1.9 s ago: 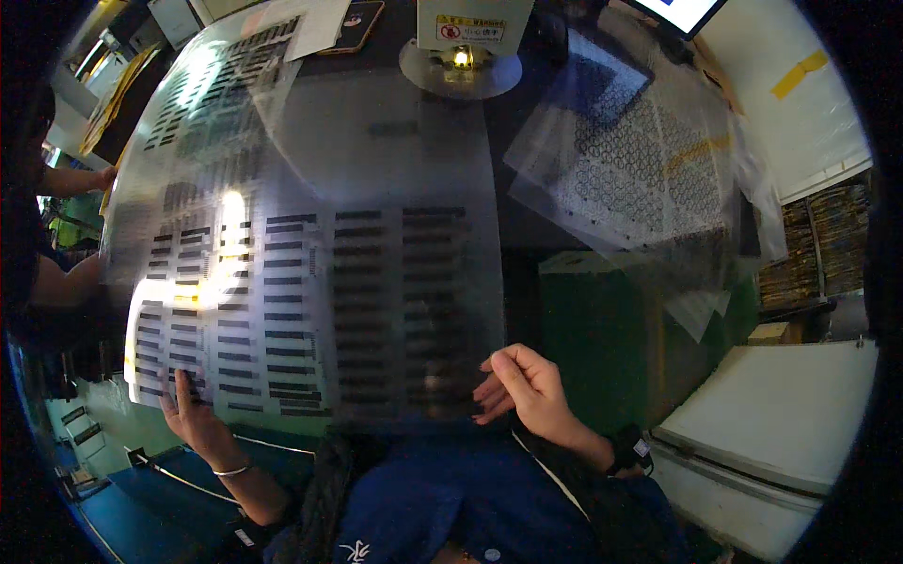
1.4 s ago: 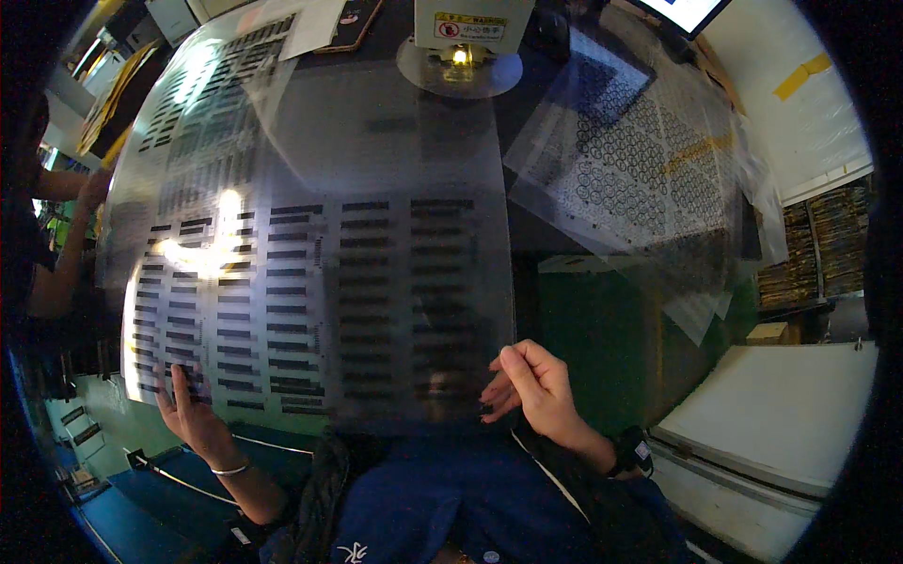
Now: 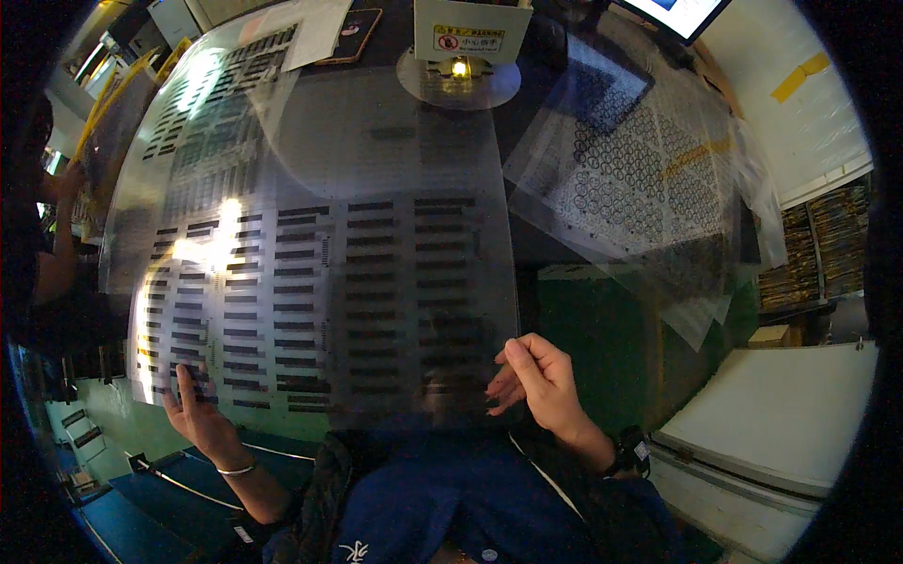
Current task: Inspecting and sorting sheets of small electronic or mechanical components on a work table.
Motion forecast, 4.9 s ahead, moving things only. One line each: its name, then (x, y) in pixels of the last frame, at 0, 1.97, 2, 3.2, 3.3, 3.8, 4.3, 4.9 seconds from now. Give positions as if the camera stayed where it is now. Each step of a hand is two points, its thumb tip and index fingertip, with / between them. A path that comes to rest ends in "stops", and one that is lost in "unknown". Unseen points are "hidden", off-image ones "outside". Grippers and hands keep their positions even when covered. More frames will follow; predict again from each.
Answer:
clear film sheet with black bars: (336, 228) (338, 252) (338, 252) (349, 257) (348, 256) (351, 247) stops
left hand: (180, 373)/(172, 362) (190, 377)/(175, 366) (191, 377)/(175, 366) (195, 385)/(171, 372) (194, 383)/(170, 372) (194, 377)/(172, 364) stops
right hand: (513, 346)/(500, 361) (496, 367)/(489, 328) (496, 367)/(489, 328) (506, 371)/(499, 328) (506, 366)/(500, 324) (507, 359)/(503, 317) (508, 352)/(503, 310) (509, 351)/(502, 309)

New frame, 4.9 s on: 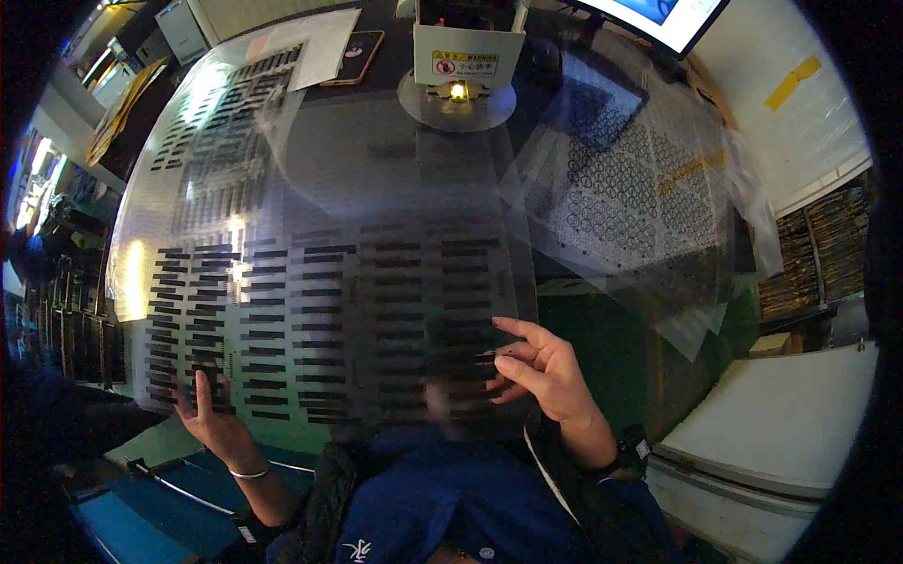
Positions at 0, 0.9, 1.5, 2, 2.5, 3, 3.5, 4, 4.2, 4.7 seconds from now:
clear film sheet with black bars: (353, 255) (289, 275) (231, 317) (470, 271) (555, 283) (557, 267) (555, 257) stops
left hand: (196, 378)/(178, 369) (203, 372)/(184, 363) (193, 421)/(178, 421) (308, 417)/(311, 400) (364, 410)/(358, 416) (363, 387)/(359, 397) (364, 372)/(359, 382) (359, 364)/(358, 375) stops
right hand: (503, 362)/(497, 322) (532, 330)/(515, 306) (429, 339)/(419, 272) (690, 334)/(700, 296) (722, 375)/(731, 342) (724, 359)/(729, 328) (722, 354)/(724, 321) stops

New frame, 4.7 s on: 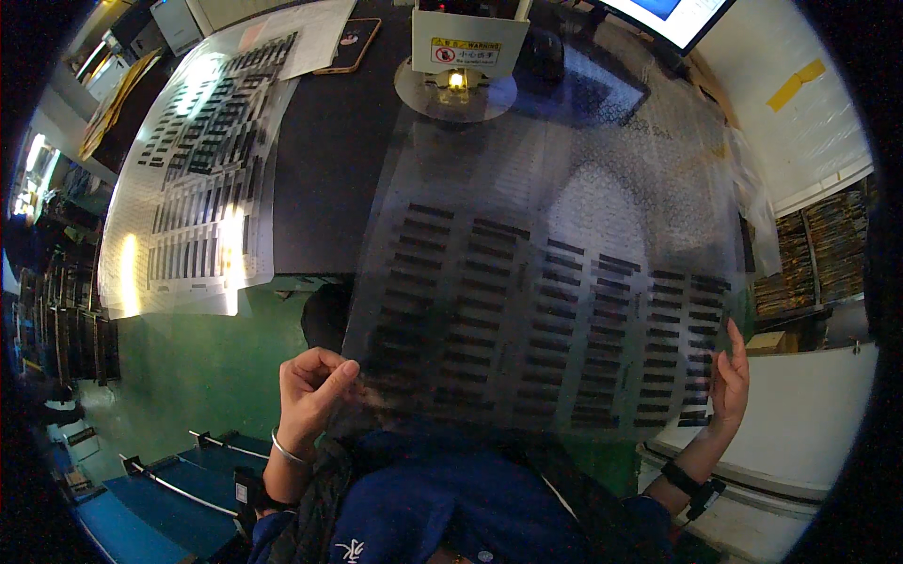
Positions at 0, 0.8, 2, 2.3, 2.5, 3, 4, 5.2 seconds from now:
clear film sheet with black bars: (555, 250) (556, 254) (568, 261) (569, 255) (569, 253) (569, 251) (557, 253) (537, 233)
left hand: (352, 365)/(350, 374) (352, 369)/(350, 378) (383, 379)/(381, 384) (380, 374)/(380, 376) (382, 369)/(380, 374) (381, 365)/(381, 367) (381, 358)/(380, 362) (300, 323)/(297, 289)
right hand: (724, 352)/(727, 321) (727, 355)/(733, 322) (732, 369)/(746, 329) (734, 363)/(748, 324) (734, 363)/(746, 323) (734, 360)/(743, 320) (730, 358)/(741, 313) (712, 350)/(730, 305)

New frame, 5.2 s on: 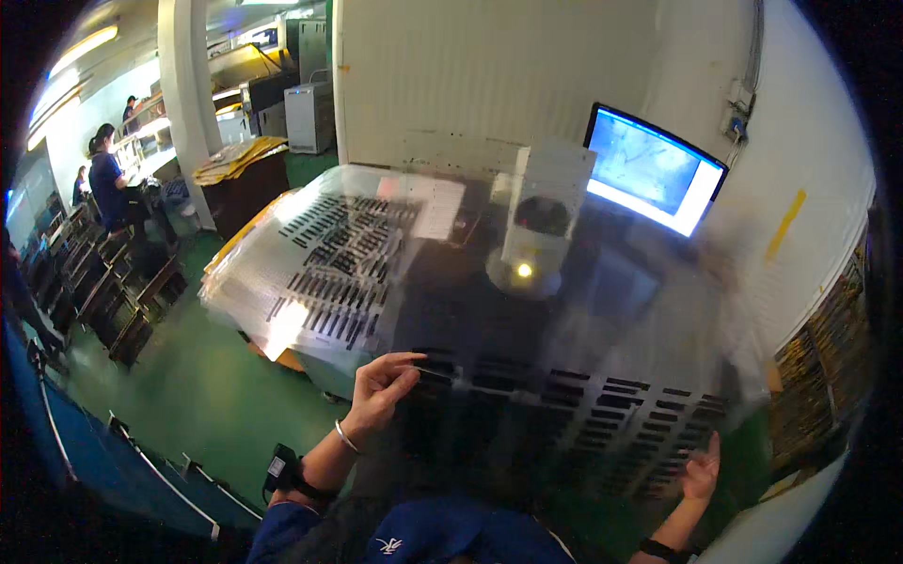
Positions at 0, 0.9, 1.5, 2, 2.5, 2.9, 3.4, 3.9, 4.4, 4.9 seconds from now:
clear film sheet with black bars: (557, 360) (693, 357) (653, 333) (640, 323) stops
clear film sheet with black bars: (325, 254) (325, 254) (325, 254) (325, 254) (325, 254) (325, 254) (322, 283) (299, 285) (279, 282) (271, 268)
left hand: (417, 373)/(422, 355) (553, 365)/(552, 325) (568, 393)/(566, 333) (567, 383)/(570, 348) (332, 326)/(308, 295) (314, 388)/(306, 330) (253, 344)/(262, 349) (222, 348)/(222, 338) (198, 365)/(200, 348) (186, 365)/(184, 347)
right hand: (694, 461)/(711, 428) (697, 442)/(707, 439) (645, 379)/(665, 381) (614, 388)/(636, 376) (619, 377)/(628, 362) (570, 364)/(572, 349) (546, 368)/(543, 355) (534, 378)/(529, 369) (524, 374)/(518, 366) (521, 376)/(516, 367)

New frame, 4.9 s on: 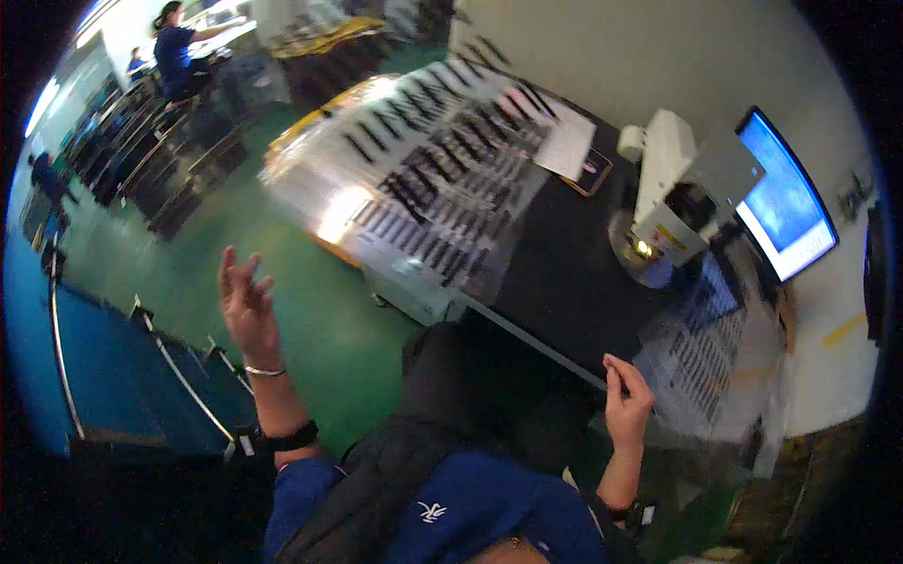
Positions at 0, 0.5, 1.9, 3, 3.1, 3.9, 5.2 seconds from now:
clear film sheet with black bars: (360, 162) (401, 186) (567, 182) (563, 171) (565, 171) (559, 173) (513, 196)
clear film sheet with black bars: hidden hidden (399, 199) (391, 186) (391, 187) (421, 176) (252, 184)
left hand: (231, 275)/(230, 251) (378, 280)/(354, 254) (297, 212)/(302, 206) (362, 219)/(342, 204) (363, 218)/(343, 202) (360, 211)/(356, 214) (140, 231)/(138, 208)
right hand: (617, 370)/(616, 359) (524, 313)/(513, 289) (607, 334)/(594, 295) (613, 355)/(596, 300) (614, 356)/(596, 301) (605, 341)/(595, 304) (577, 330)/(573, 291)

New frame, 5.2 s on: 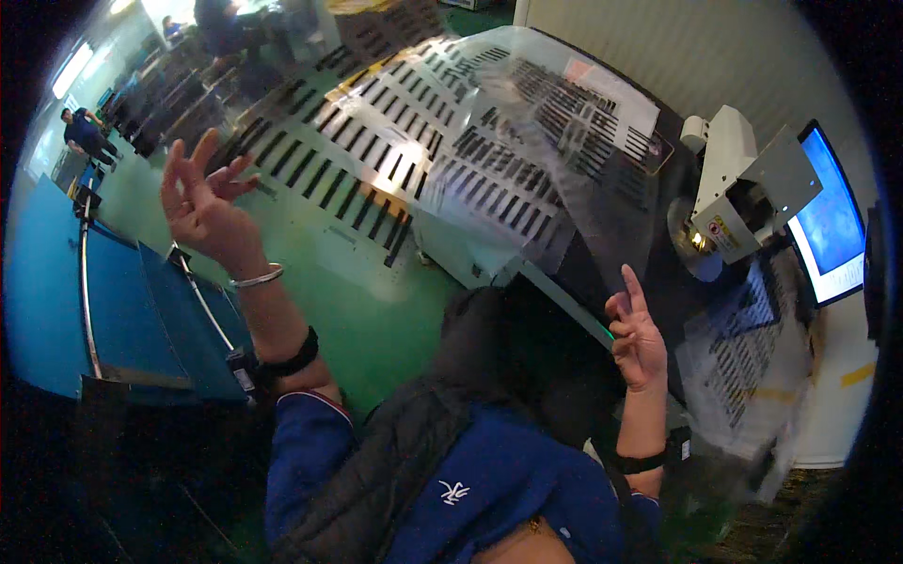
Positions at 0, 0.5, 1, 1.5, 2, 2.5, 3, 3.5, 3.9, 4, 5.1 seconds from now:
clear film sheet with black bars: (576, 166) (456, 119) (399, 150) (484, 121) (685, 56) (709, 63) (735, 82) (724, 89) (739, 116) (745, 108) hidden
clear film sheet with black bars: (317, 120) (272, 89) (389, 143) (477, 114) (682, 48) (705, 54) (730, 72) (718, 79) (734, 106) (739, 99) hidden
left hand: (188, 162)/(187, 140) (132, 163)/(127, 143) (274, 159)/(277, 141) (452, 223)/(447, 199) (485, 223)/(475, 201) (496, 161)/(458, 128) (512, 126)/(509, 100) (512, 131)/(515, 101) (420, 8)/outside outside outside
right hand: (630, 309)/(629, 269) (590, 248)/(595, 230) (536, 268)/(546, 201) (546, 189)/(540, 161) (767, 167)/(756, 142) (831, 229)/(837, 202) (846, 277)/(849, 250) (845, 287)/(851, 262) (861, 285)/(865, 260) unknown

